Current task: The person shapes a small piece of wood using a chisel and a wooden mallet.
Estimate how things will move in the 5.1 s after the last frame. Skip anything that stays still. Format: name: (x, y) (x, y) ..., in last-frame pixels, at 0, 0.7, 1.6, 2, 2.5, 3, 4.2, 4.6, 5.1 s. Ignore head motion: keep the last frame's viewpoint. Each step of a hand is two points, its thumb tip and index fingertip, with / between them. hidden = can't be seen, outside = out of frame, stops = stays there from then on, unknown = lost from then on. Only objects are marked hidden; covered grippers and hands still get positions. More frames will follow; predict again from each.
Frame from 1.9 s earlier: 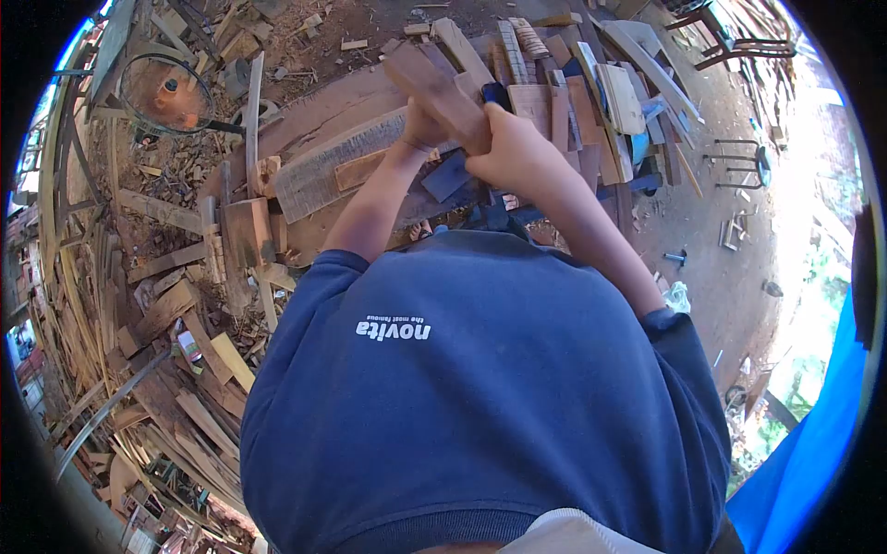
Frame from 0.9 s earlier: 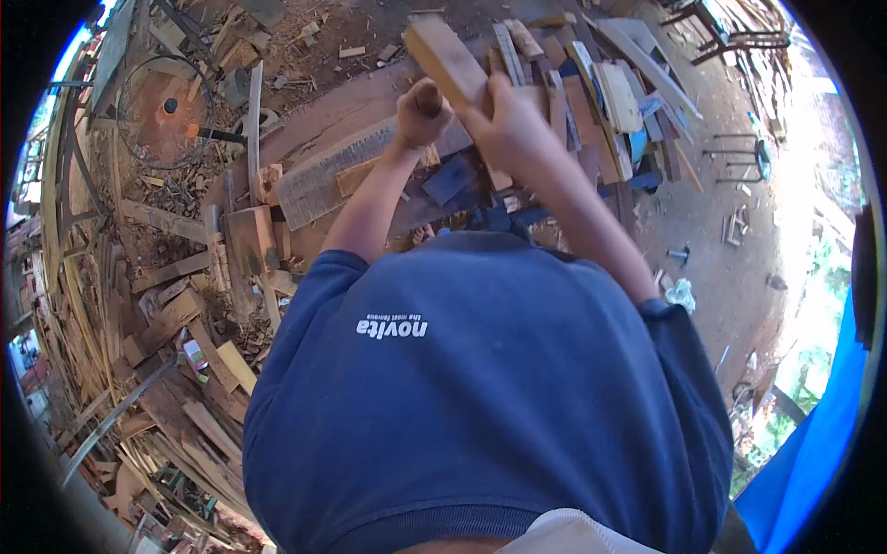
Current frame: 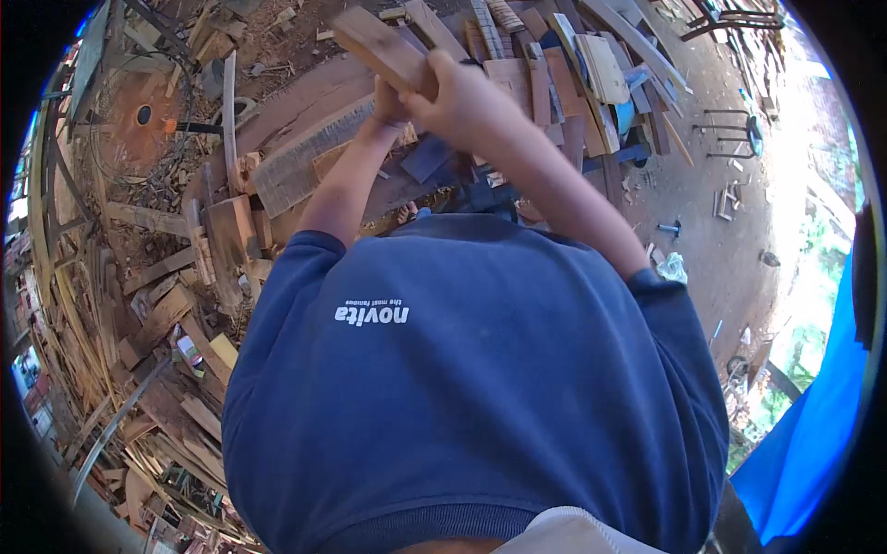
rectangular wooden block mallet: (385, 53) (498, 60) (505, 107) (485, 99) (442, 159) (393, 167) (480, 161) (447, 130) (402, 118)
chisel with wooden handle: hidden (444, 118) (322, 113) (307, 114) (300, 120) (313, 78) (387, 171) (363, 141) (368, 145)
small flat orange-brown wood piece: (337, 158) (337, 158) (337, 158) (369, 152) (389, 145) (405, 145) (382, 162) (367, 139) (344, 153)
left hand: (436, 80)/(430, 71) (458, 122)/(451, 114) (345, 91)/(336, 98) (279, 101)/(275, 107) (274, 108)/(266, 118) (318, 58)/(309, 64) (393, 183)/(372, 156) (368, 154)/(352, 137) (366, 156)/(355, 145)
right hand: (408, 94)/(436, 64) (495, 97)/(503, 85) (505, 135)/(510, 130) (487, 135)/(496, 137) (450, 179)/(469, 167) (414, 186)/(424, 172) (490, 188)/(507, 184) (461, 161)/(479, 150) (418, 141)/(434, 121)

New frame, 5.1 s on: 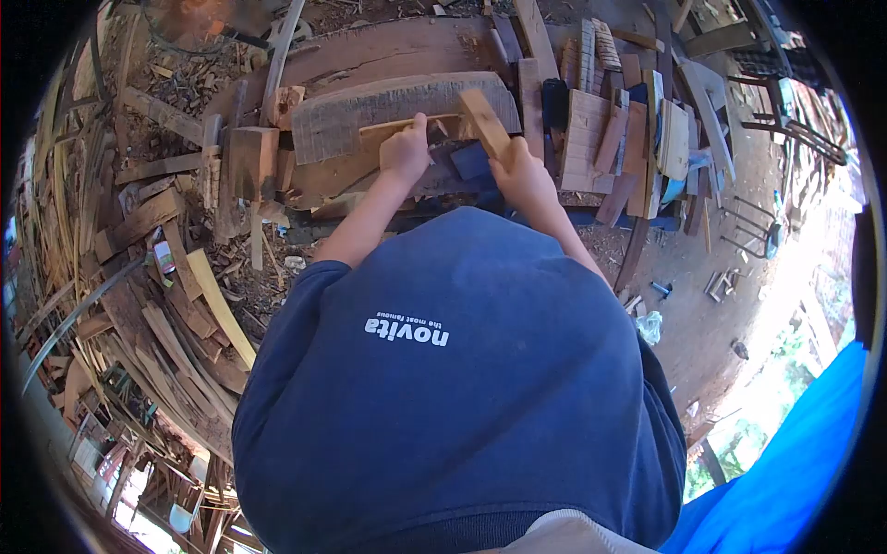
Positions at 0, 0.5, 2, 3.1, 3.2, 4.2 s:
rectangular wooden block mallet: (486, 125) (499, 139) (516, 158) (607, 59) (620, 40) (499, 18)
chisel with wooden handle: (432, 130) (432, 130) (467, 37) (473, 34) (478, 35) hidden
left hand: (427, 140)/(420, 125) (422, 140)/(420, 121) (491, 17)/(482, 26) (497, 33)/(490, 34) (502, 37)/(495, 36) (502, 49)/(498, 40)
right hand: (494, 156)/(516, 141) (508, 169)/(523, 157) (525, 197)/(540, 181) (600, 87)/(615, 70) (605, 58)/(630, 37) (524, 69)/(545, 48)

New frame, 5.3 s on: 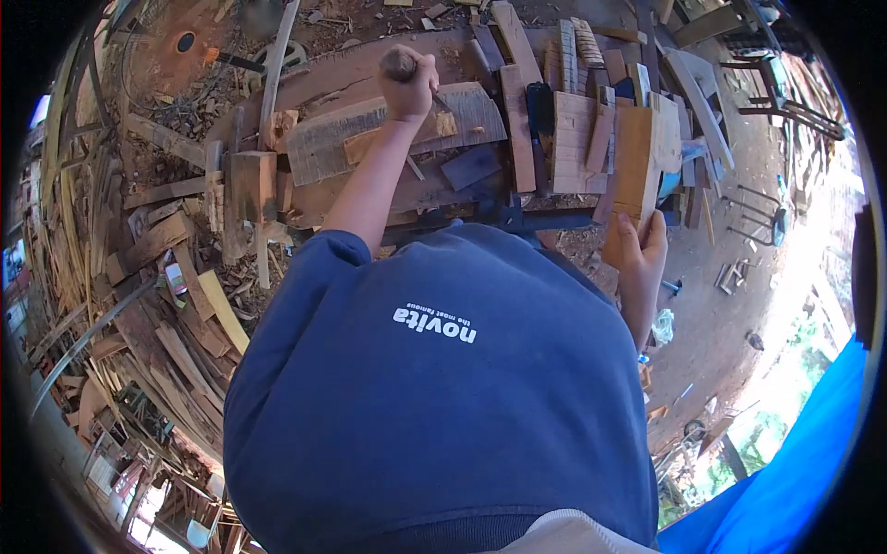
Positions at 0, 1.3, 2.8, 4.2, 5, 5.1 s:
rectangular wooden block mallet: (636, 177) (561, 32) (518, 44) (614, 194) (615, 189) (618, 183)
chisel with wooden handle: (416, 76) (469, 62) (472, 76) (419, 85) (450, 58) (450, 58)
left hand: (431, 54)/(423, 66) (487, 67)/(481, 55) (493, 84)/(484, 69) (432, 62)/(423, 67) (469, 59)/(464, 64) (469, 59)/(465, 64)
right hand: (626, 214)/(632, 209) (553, 69)/(582, 52) (487, 52)/(513, 30) (604, 224)/(602, 219) (607, 217)/(605, 221) (608, 213)/(608, 217)

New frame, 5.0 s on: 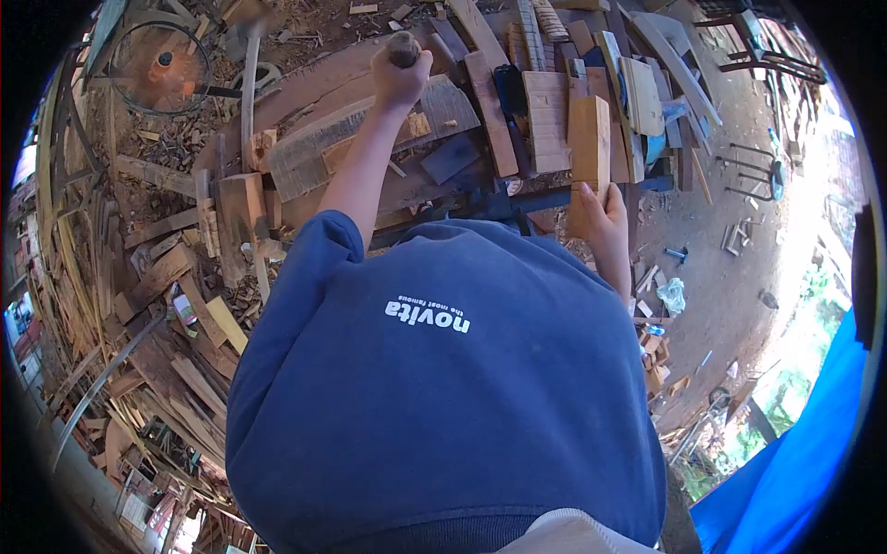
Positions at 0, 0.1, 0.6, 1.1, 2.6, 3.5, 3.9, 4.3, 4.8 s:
rectangular wooden block mallet: (589, 155) (592, 149) (510, 34) (445, 29) (447, 100) (509, 149) (527, 133) (520, 127) (458, 52)
chisel with wooden handle: (405, 54) (405, 54) (420, 58) (420, 59) hidden (405, 104) (387, 76) (391, 63) (402, 63)
left hand: (424, 51)/(420, 58) (424, 52)/(420, 57) (440, 57)/(439, 55) (440, 61)/(439, 58) (475, 121)/(469, 102) (429, 96)/(426, 103) (404, 63)/(397, 64) (411, 59)/(406, 62) (421, 67)/(419, 70)
right hand: (584, 185)/(585, 190) (585, 180)/(588, 186) (503, 18)/outside outside (460, 162)/(487, 139) (509, 187)/(525, 187) (523, 169)/(538, 173) (519, 164)/(534, 166) (474, 94)/(503, 78)

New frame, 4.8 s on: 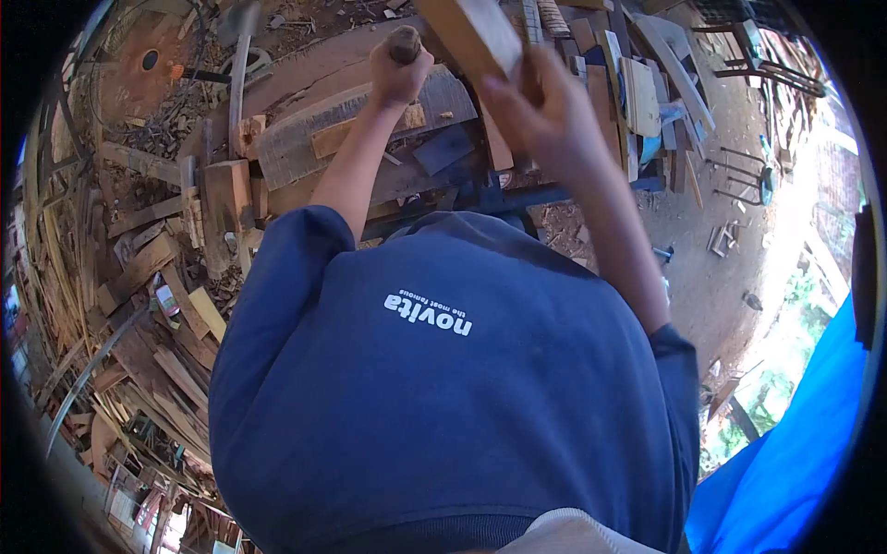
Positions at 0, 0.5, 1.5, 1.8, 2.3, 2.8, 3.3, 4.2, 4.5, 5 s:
rectangular wooden block mallet: (474, 39) (397, 9) (646, 49) (608, 98) (608, 106) (566, 54) outside (568, 99) (573, 159) (550, 165)
chisel with wooden handle: (405, 48) (412, 85) (426, 160) (343, 136) (364, 61) (390, 32) (390, 24) (449, 140) (444, 148) (376, 101)
left hand: (425, 54)/(422, 57) (438, 50)/(434, 46) (451, 171)/(443, 176) (365, 112)/(356, 119) (383, 47)/(376, 51) (410, 38)/(404, 41) (412, 32)/(407, 35) (478, 151)/(474, 143) (477, 174)/(476, 170) (390, 112)/(373, 86)
right hand: (490, 83)/(518, 70) (425, 37)/(445, 13) (639, 69)/(639, 48) (610, 135)/(612, 122) (601, 145)/(609, 136) (564, 89)/(588, 63) outside (552, 138)/(560, 130) (562, 186)/(568, 185) (546, 197)/(559, 202)

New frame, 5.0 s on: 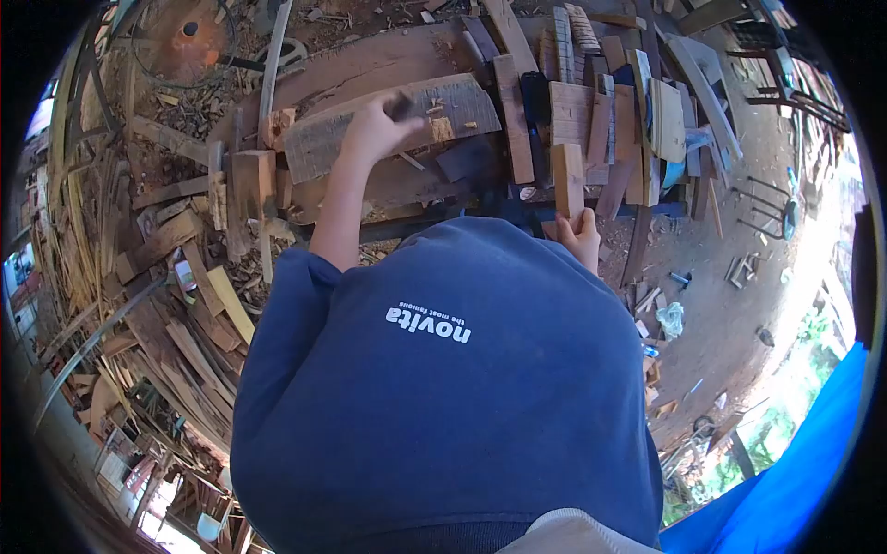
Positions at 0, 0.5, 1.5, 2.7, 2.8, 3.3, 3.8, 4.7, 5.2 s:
rectangular wooden block mallet: (568, 184) (545, 184) (440, 137) (360, 169) (362, 169) (369, 167) stops
chisel with wooden handle: (401, 108) (399, 134) (362, 140) (214, 204) (174, 228) (167, 211) (186, 201) (210, 197) (206, 218)
small flat orange-brown wood piece: (420, 134) (397, 127) (384, 136) (327, 158) stops
left hand: (413, 120)/(399, 92) (403, 141)/(389, 123) (388, 143)/(373, 133) (229, 185)/(212, 187) (185, 212)/(166, 212) (176, 206)/(160, 200) (183, 196)/(183, 164) (202, 172)/(204, 168) (213, 184)/(205, 192)
right hand: (561, 216)/(574, 222) (546, 220)/(564, 217) (463, 200)/(488, 176) (378, 218)/(403, 197) (379, 218)/(405, 197) (389, 218)/(411, 195) (391, 217)/(412, 194) (395, 218)/(421, 201) (394, 220)/(418, 204)

